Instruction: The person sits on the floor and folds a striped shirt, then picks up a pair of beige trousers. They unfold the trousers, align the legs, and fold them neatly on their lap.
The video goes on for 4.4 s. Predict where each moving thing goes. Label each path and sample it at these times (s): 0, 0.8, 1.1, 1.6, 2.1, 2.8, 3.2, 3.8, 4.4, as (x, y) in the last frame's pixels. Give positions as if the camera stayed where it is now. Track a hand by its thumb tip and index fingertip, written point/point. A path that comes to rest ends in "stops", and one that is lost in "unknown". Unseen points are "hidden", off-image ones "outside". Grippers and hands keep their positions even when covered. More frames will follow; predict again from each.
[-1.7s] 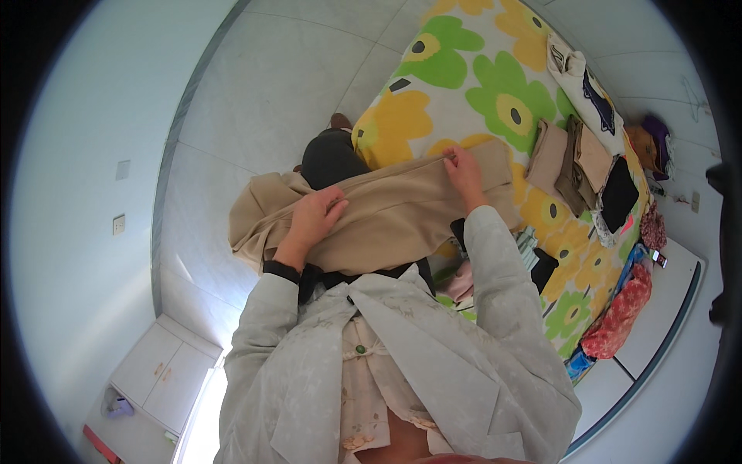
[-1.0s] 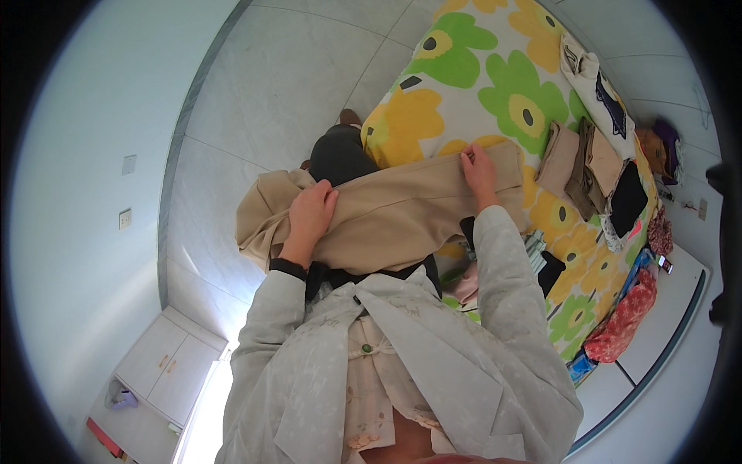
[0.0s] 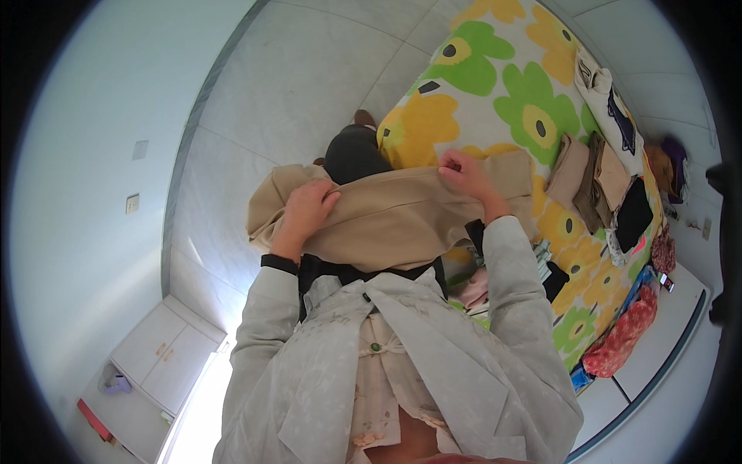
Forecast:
beige trousers: (380, 219) (373, 219) (376, 218) (378, 233) (374, 225) (369, 230) (384, 237) (363, 232) (385, 234)
left hand: (336, 193)/(328, 193) (293, 211)/(286, 219) (290, 213)/(282, 220) (391, 195)/(388, 176) (370, 190)/(372, 199) (353, 235)/(360, 231) (380, 253)/(374, 257) (399, 282)/(385, 275) (389, 255)/(379, 247)
right hand: (440, 172)/(444, 169) (439, 171)/(446, 173) (451, 171)/(456, 172) (443, 196)/(435, 189) (445, 197)/(442, 193) (466, 208)/(458, 199) (466, 225)/(463, 222) (440, 169)/(454, 163) (477, 162)/(485, 152)

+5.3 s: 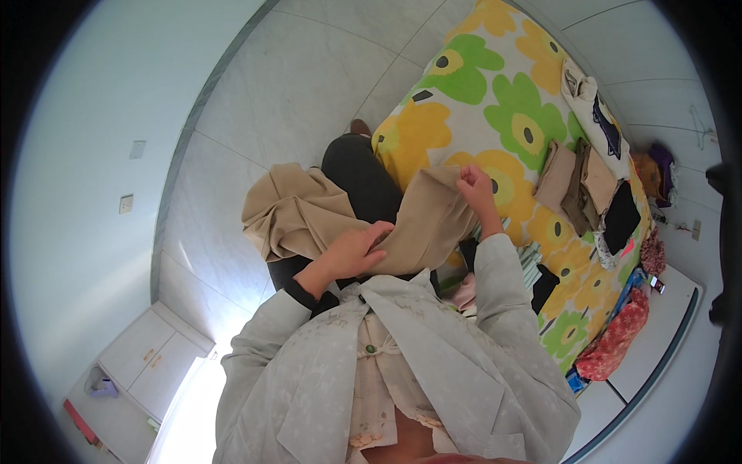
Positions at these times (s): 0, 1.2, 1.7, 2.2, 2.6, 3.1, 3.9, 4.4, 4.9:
left hand: (384, 253)/(391, 228) (397, 289)/(408, 275) (396, 273)/(402, 257) (383, 252)/(380, 238) (387, 252)/(376, 245) (388, 252)/(379, 245) (388, 253)/(381, 245) (386, 253)/(378, 246) (381, 242)/(373, 233)
right hand: (454, 182)/(458, 180) (429, 186)/(430, 174) (477, 169)/(483, 157) (478, 168)/(480, 163) (439, 138)/(445, 136) (427, 134)/(436, 135) (435, 141)/(442, 146) (475, 140)/(477, 141) (523, 152)/(527, 153)

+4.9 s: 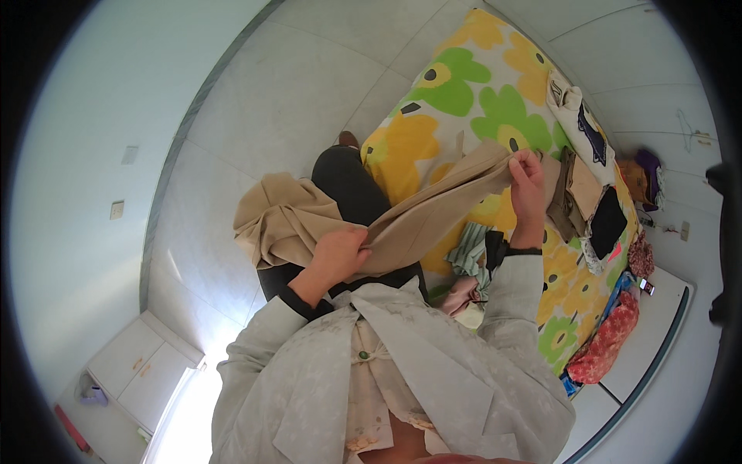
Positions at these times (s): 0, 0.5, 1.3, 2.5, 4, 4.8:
beige trousers: (371, 235) (346, 235) (341, 237) (361, 250) (353, 247) (353, 242)
left hand: (370, 251)/(362, 242) (427, 208)/(425, 197) (415, 200)/(414, 192) outside outside (251, 310)/(245, 314)
right hand: (508, 160)/(512, 162) (451, 206)/(454, 201) (431, 201)/(436, 196) (466, 184)/(466, 177) (458, 184)/(459, 175) (457, 185)/(459, 178)

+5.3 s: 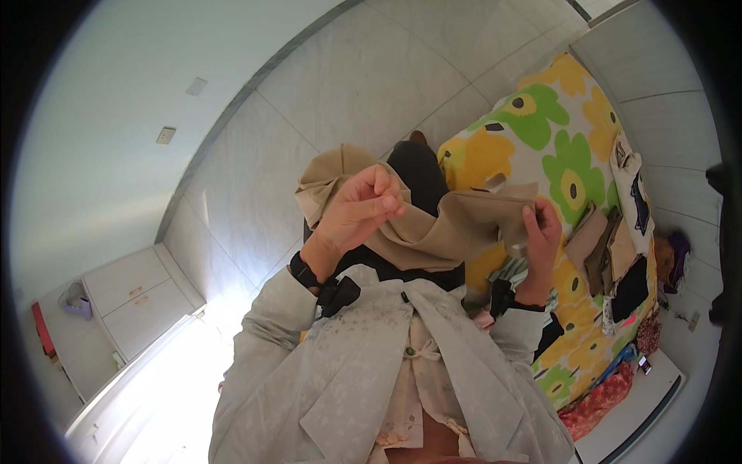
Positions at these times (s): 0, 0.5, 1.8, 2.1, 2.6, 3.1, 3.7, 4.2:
beige trousers: (412, 234) (415, 239) (428, 236) (435, 241) (432, 227) (427, 226) stops
left hand: (392, 200)/(378, 193) (323, 429)/outside (414, 242)/(418, 227) (414, 245)/(411, 237) (412, 226)/(417, 210) (409, 223)/(401, 225) (406, 219)/(396, 223) (407, 216)/(398, 221)
right hand: (526, 208)/(526, 204) (528, 209)/(527, 202) (550, 216)/(551, 209) (609, 244)/(606, 240) (556, 177)/(560, 170) (494, 200)/(499, 192) (504, 179)/(516, 170) (519, 170)/(526, 166)

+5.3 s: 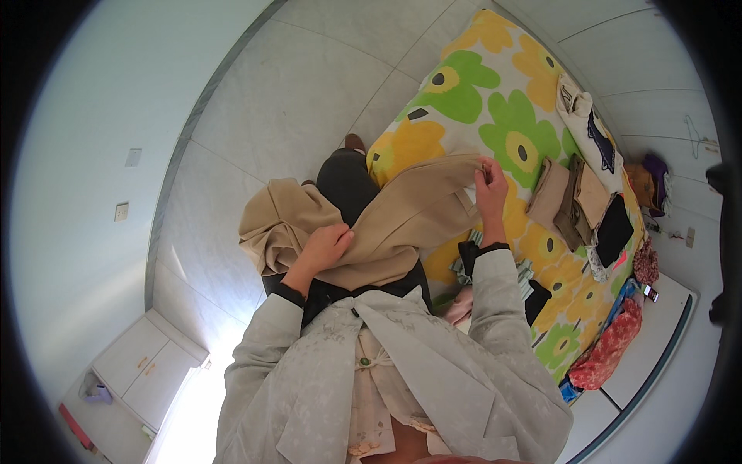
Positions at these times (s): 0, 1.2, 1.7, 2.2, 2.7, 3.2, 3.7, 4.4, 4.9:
beige trousers: (371, 235) (365, 225) (363, 227) (361, 228) stops
left hand: (352, 234)/(343, 239) (413, 244)/(404, 246) (415, 235)/(409, 238) (412, 241)/(408, 243) (406, 244)/(406, 244) (392, 240)/(395, 239) (405, 236)/(407, 233) stops
right hand: (478, 172)/(479, 162) (485, 208)/(488, 199) (474, 207)/(476, 193) (448, 223)/(450, 194) (425, 242)/(425, 236) (445, 230)/(443, 223) (442, 227)/(443, 221) (428, 218)/(427, 217) (436, 216)/(439, 219)

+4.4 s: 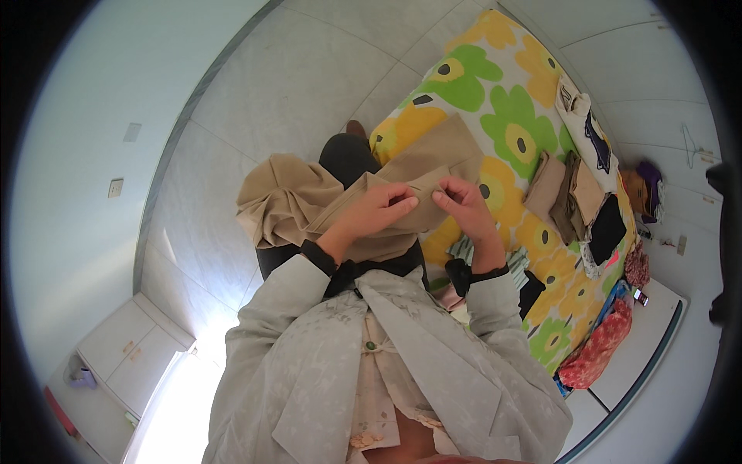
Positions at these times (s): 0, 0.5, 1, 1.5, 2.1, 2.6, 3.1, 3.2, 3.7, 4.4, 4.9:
beige trousers: (359, 200) (359, 200) (365, 205) (373, 211) stops
left hand: (413, 206)/(410, 209) (412, 207)/(405, 210) (399, 203)/(398, 199) (392, 200)/(380, 203) (377, 225)/(368, 222) (375, 239)/(363, 231) (378, 236)/(365, 233) (384, 231)/(371, 229) (374, 239)/(362, 237) (380, 225)/(370, 225) (364, 232)/(364, 229)
right hand: (432, 193)/(430, 193) (440, 191)/(442, 194) (529, 187)/(520, 185) (565, 193)/(557, 189) (498, 170)/(505, 164) (406, 209)/(414, 210) (430, 195)/(437, 195) (420, 201)/(428, 200) (431, 186)/(440, 183) (455, 176)/(469, 175) (489, 185)/(490, 182)

